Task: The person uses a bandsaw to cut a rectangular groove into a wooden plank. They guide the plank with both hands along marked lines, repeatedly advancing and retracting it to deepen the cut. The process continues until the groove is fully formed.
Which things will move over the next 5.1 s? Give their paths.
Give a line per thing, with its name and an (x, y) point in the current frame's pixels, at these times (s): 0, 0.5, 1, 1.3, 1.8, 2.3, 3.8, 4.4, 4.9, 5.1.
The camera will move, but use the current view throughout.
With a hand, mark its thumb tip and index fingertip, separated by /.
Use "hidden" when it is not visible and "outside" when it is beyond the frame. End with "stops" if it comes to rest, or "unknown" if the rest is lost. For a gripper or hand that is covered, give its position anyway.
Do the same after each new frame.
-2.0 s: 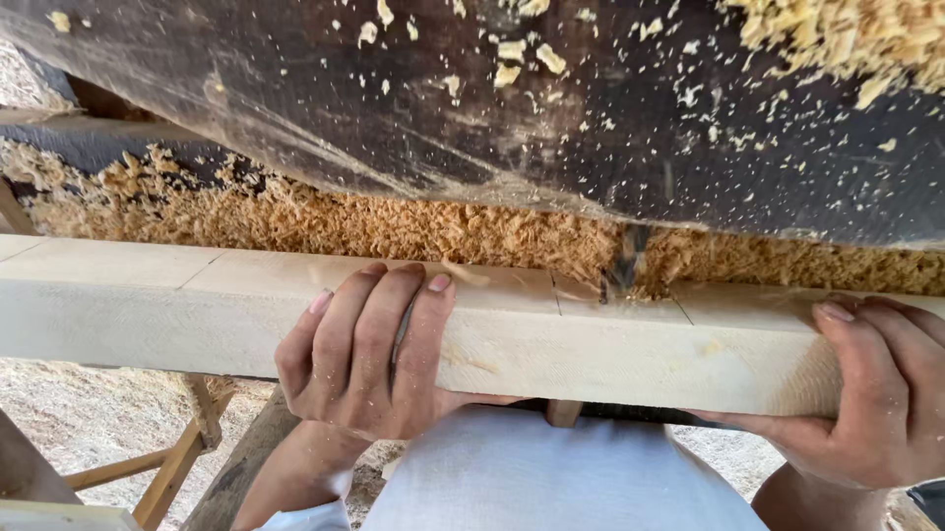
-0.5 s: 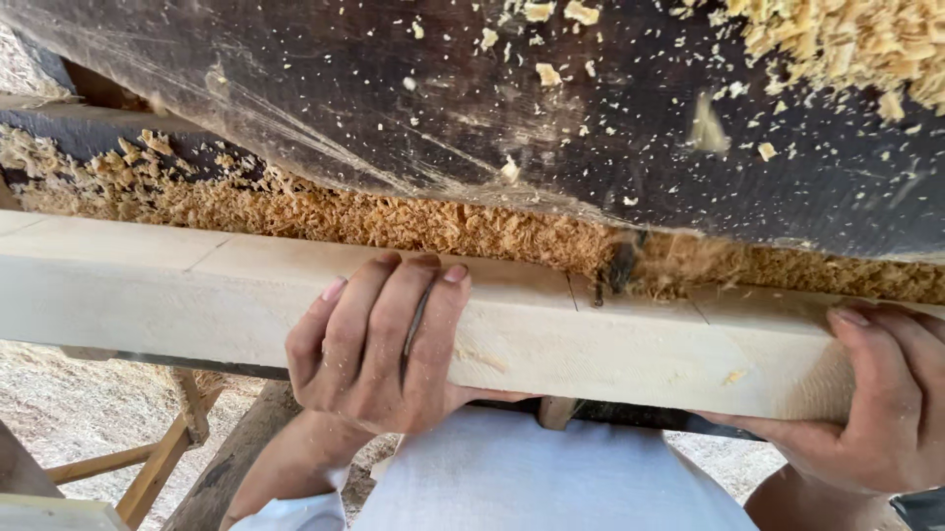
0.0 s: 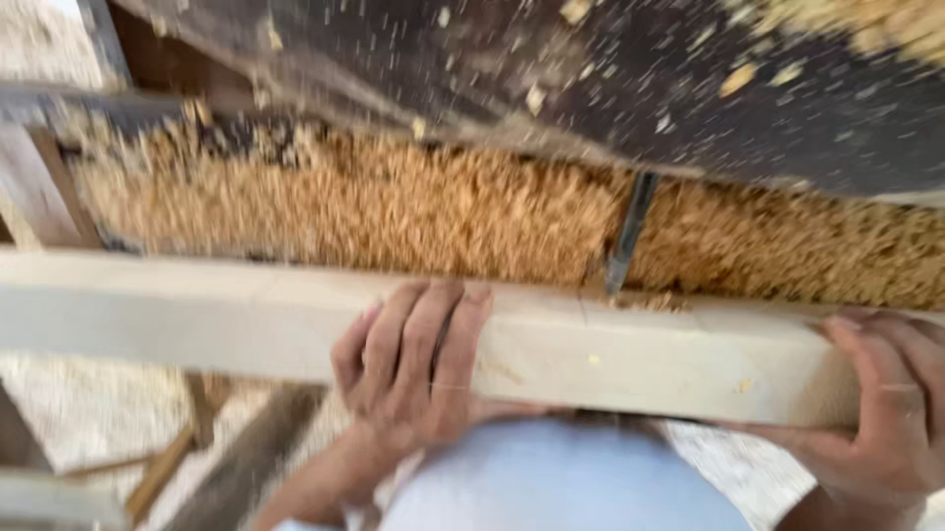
long pale wooden plank: (509, 347) (517, 350) (517, 332) (512, 307) (527, 363) (533, 362) (523, 329) (513, 323) (504, 340) (513, 329)
left hand: (548, 395)/(468, 289) (543, 383)/(478, 287) (557, 366)/(475, 265) (567, 369)/(478, 257) (560, 403)/(489, 305) (564, 390)/(498, 299) (573, 389)/(493, 277) (552, 388)/(479, 282) (549, 382)/(478, 283) (566, 396)/(490, 283)
right hand: (718, 404)/(840, 323) (743, 435)/(842, 338) (757, 418)/(849, 323) (734, 377)/(857, 299) (782, 451)/(862, 358) (797, 454)/(860, 363) (682, 383)/(793, 319) (675, 391)/(777, 328) (674, 380)/(776, 328) (680, 385)/(783, 330)

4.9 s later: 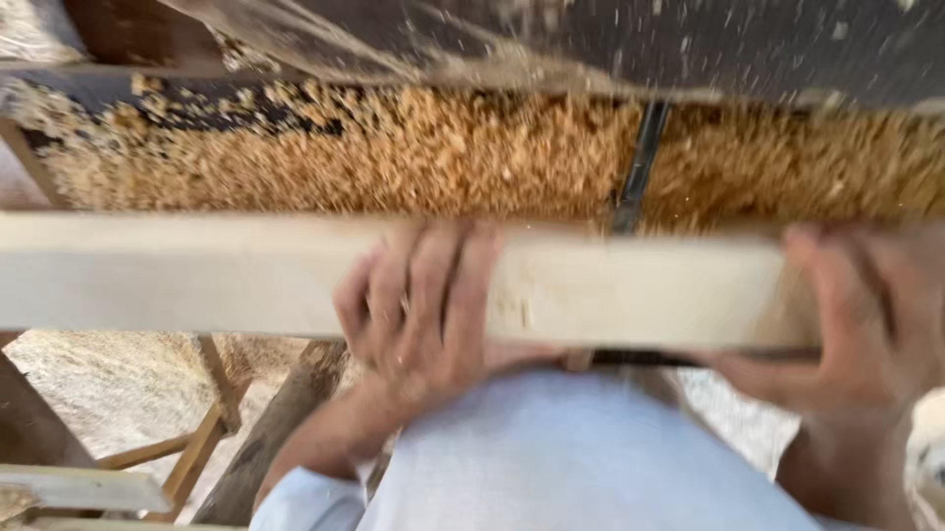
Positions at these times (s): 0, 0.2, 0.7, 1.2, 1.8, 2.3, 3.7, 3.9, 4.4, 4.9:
long pale wooden plank: (514, 286) (522, 275) (513, 263) (532, 282) (501, 292) (494, 297) (477, 259) (471, 290) (464, 255) (461, 295)
left hand: (565, 325)/(481, 227) (584, 336)/(494, 226) (570, 323)/(480, 216) (582, 324)/(501, 209) (546, 351)/(461, 243) (548, 341)/(463, 231) (520, 328)/(439, 220) (508, 329)/(427, 235) (509, 326)/(422, 233) (500, 343)/(417, 241)
right hand: (695, 311)/(806, 245) (702, 316)/(813, 247) (690, 316)/(810, 243) (716, 317)/(841, 236) (668, 336)/(787, 267) (673, 334)/(785, 258) (658, 320)/(764, 248) (650, 335)/(750, 254) (634, 332)/(746, 249) (643, 327)/(743, 253)

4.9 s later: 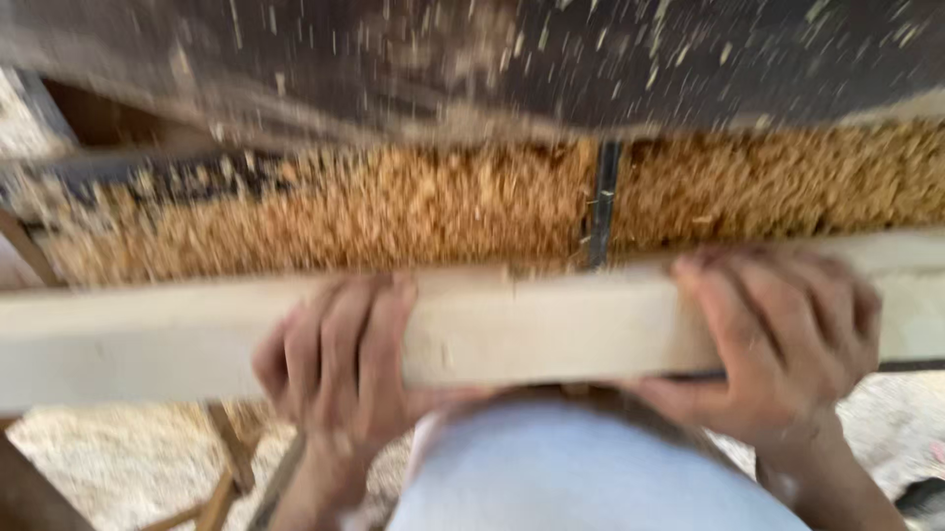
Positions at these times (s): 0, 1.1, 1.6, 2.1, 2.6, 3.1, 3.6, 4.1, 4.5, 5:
long pale wooden plank: (450, 327) (473, 294) (527, 297) (507, 299) (452, 304) (525, 286) (467, 248) (524, 336) (546, 360) (535, 362)
left hand: (492, 371)/(402, 280) (538, 332)/(429, 242) (564, 353)/(482, 263) (528, 313)/(470, 236) (474, 341)/(381, 261) (577, 338)/(490, 221) (488, 333)/(379, 199) (462, 329)/(428, 302) (540, 399)/(487, 394) outside
right hand: (631, 339)/(714, 257) (653, 332)/(746, 232) (709, 333)/(757, 262) (686, 328)/(775, 243) (599, 348)/(671, 250) (698, 314)/(784, 220) (603, 288)/(690, 199) (648, 375)/(751, 313) (661, 375)/(771, 380) (674, 379)/(760, 393)

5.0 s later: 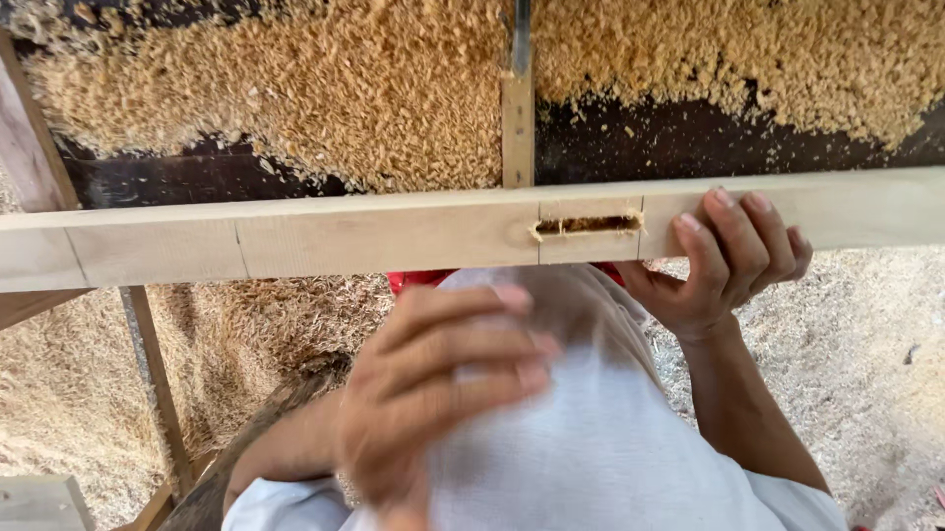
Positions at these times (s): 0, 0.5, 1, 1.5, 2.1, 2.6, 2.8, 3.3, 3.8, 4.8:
long pale wooden plank: (480, 230) (466, 226) (378, 225) (399, 205) (473, 174) (487, 193) (477, 192) (463, 186) (471, 158) (564, 146)
left hand: outside/(526, 377) outside/(494, 475) outside outside (46, 125)/(111, 176) (371, 229)/(284, 149) (369, 184)/(298, 139) (336, 156)/(280, 125) (333, 143)/(281, 102) (413, 195)/(292, 97)
right hand: (609, 242)/(682, 229) (608, 251)/(687, 203) (634, 257)/(704, 174) (645, 271)/(685, 166) (596, 232)/(679, 110) (670, 266)/(738, 153) (672, 269)/(738, 137) (685, 279)/(737, 146) (660, 233)/(736, 111) (589, 201)/(676, 64)

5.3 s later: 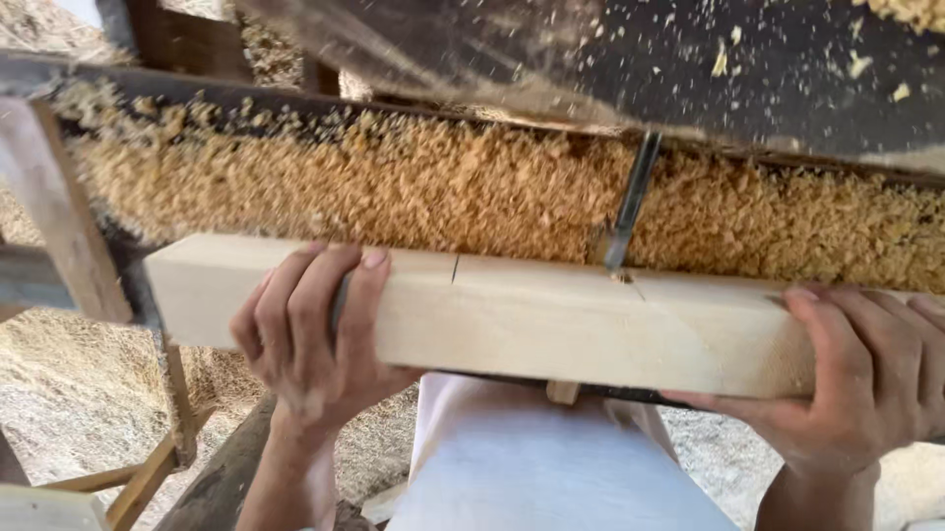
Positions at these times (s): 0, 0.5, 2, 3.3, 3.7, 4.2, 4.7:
long pale wooden plank: (546, 322) (539, 322) (551, 318) (565, 331) (544, 326) (534, 322) (549, 310)
left hand: (458, 318)/(378, 264) (440, 312)/(380, 269) (461, 322)/(386, 269) (467, 328)/(390, 266) (470, 317)/(399, 266) (477, 308)/(399, 245) (475, 303)/(396, 249)
right hand: (671, 387)/(789, 315) (674, 392)/(798, 317) (685, 383)/(806, 310) (693, 381)/(817, 308) (715, 415)/(816, 322) (747, 429)/(817, 324) (704, 373)/(823, 290)

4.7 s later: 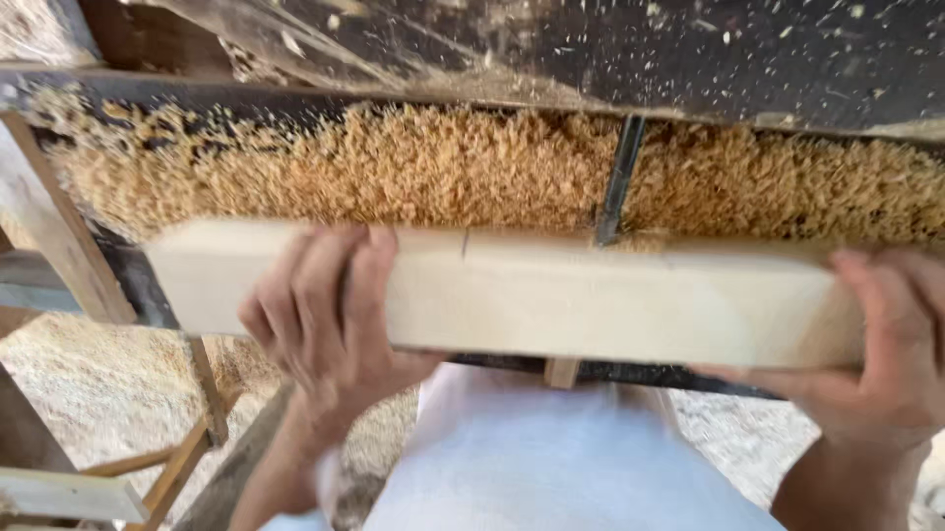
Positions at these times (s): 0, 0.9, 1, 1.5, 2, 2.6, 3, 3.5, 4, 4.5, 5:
long pale wooden plank: (549, 298) (539, 307) (539, 300) (569, 312) (550, 315) (551, 279) (575, 314) (554, 299) (550, 279) (571, 306) (554, 298)
left hand: (471, 295)/(386, 244) (482, 303)/(406, 245) (469, 293)/(407, 235) (493, 327)/(410, 261) (467, 311)/(418, 258) (474, 273)/(414, 211) (501, 311)/(416, 254) (505, 329)/(436, 251) (492, 292)/(434, 218) (517, 327)/(438, 255) (493, 297)/(450, 246)
right hand: (717, 355)/(847, 265) (761, 402)/(857, 303) (757, 397)/(857, 297) (734, 350)/(859, 263) (757, 396)/(878, 295) (762, 369)/(885, 269) (655, 352)/(772, 260) (667, 354)/(777, 287) (674, 330)/(791, 255) (679, 351)/(781, 281) (681, 351)/(803, 277)

